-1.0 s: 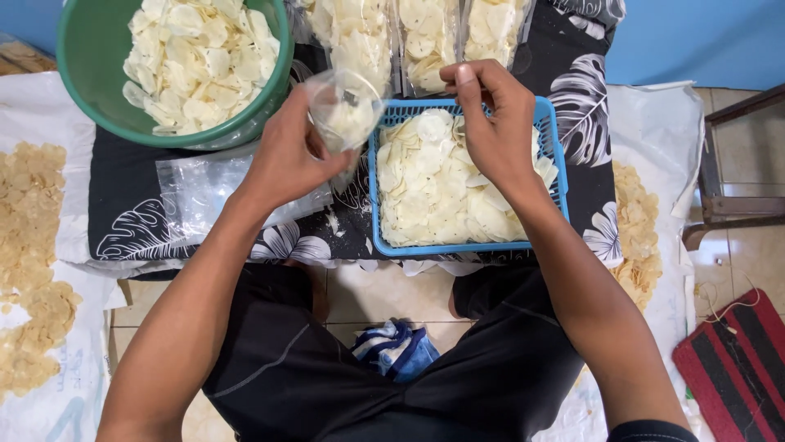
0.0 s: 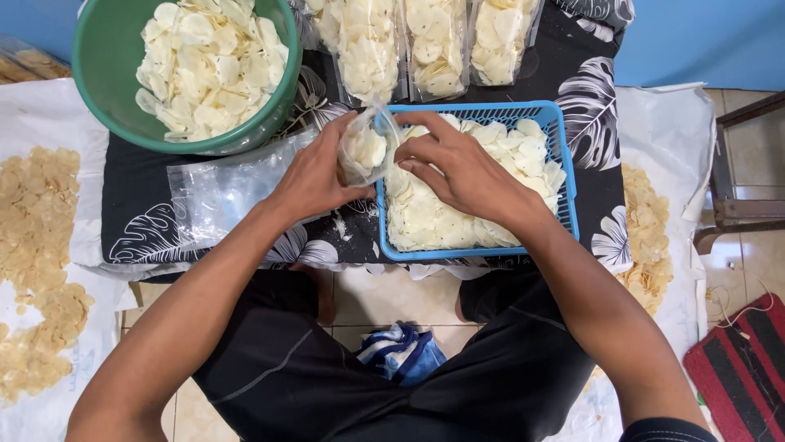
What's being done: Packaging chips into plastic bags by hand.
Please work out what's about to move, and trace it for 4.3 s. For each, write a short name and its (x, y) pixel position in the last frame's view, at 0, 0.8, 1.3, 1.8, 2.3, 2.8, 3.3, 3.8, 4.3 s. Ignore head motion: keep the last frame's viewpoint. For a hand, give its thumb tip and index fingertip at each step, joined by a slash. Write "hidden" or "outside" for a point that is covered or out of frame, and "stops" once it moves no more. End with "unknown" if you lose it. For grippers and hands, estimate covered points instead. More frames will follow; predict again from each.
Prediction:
thin white chip: hidden (435, 128) (437, 129) (397, 117) (365, 148) hidden hidden hidden hidden
thin white chip: hidden hidden hidden hidden hidden hidden hidden (434, 144) (408, 120)
left hand: (370, 191)/(350, 133) (348, 184)/(342, 136) (352, 184)/(348, 141) (348, 181)/(350, 136) (357, 186)/(350, 134) stops
right hand: (407, 160)/(401, 165) (457, 141)/(452, 127) (453, 163)/(448, 149) (421, 118)/(420, 106) (430, 111)/(426, 84) (437, 147)/(435, 129) (451, 163)/(453, 157) (453, 144)/(448, 140) (425, 126)/(416, 111)

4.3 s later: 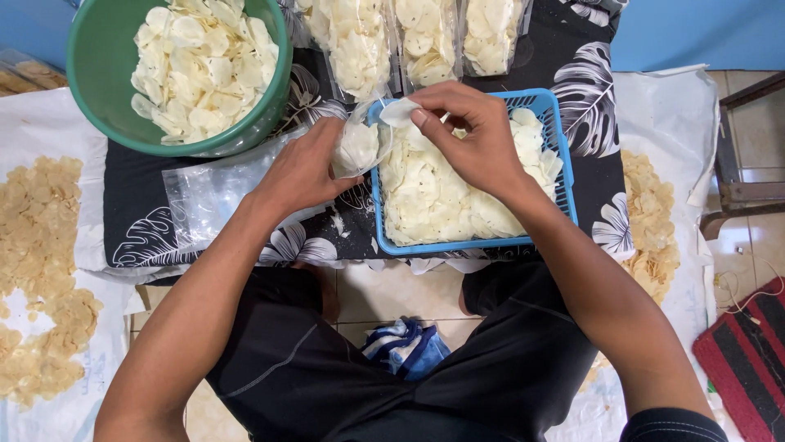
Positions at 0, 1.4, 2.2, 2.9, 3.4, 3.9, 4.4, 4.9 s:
clear plastic bag partly filled with chips: (362, 141) (359, 141) (359, 141) (359, 142) (359, 140) (359, 140) (351, 124) (362, 146)
thin white chip: (397, 113) (353, 146) hidden hidden hidden hidden hidden hidden
thin white chip: hidden (430, 163) (430, 163) (428, 159) (399, 132) (358, 144) (352, 132) (358, 151)
right hand: (414, 118)/(405, 104) (445, 153)/(438, 144) (432, 167)/(424, 159) (434, 151)/(431, 149) (405, 126)/(398, 111) (401, 124)/(396, 94) (437, 104)/(431, 95) (414, 161)/(386, 150)

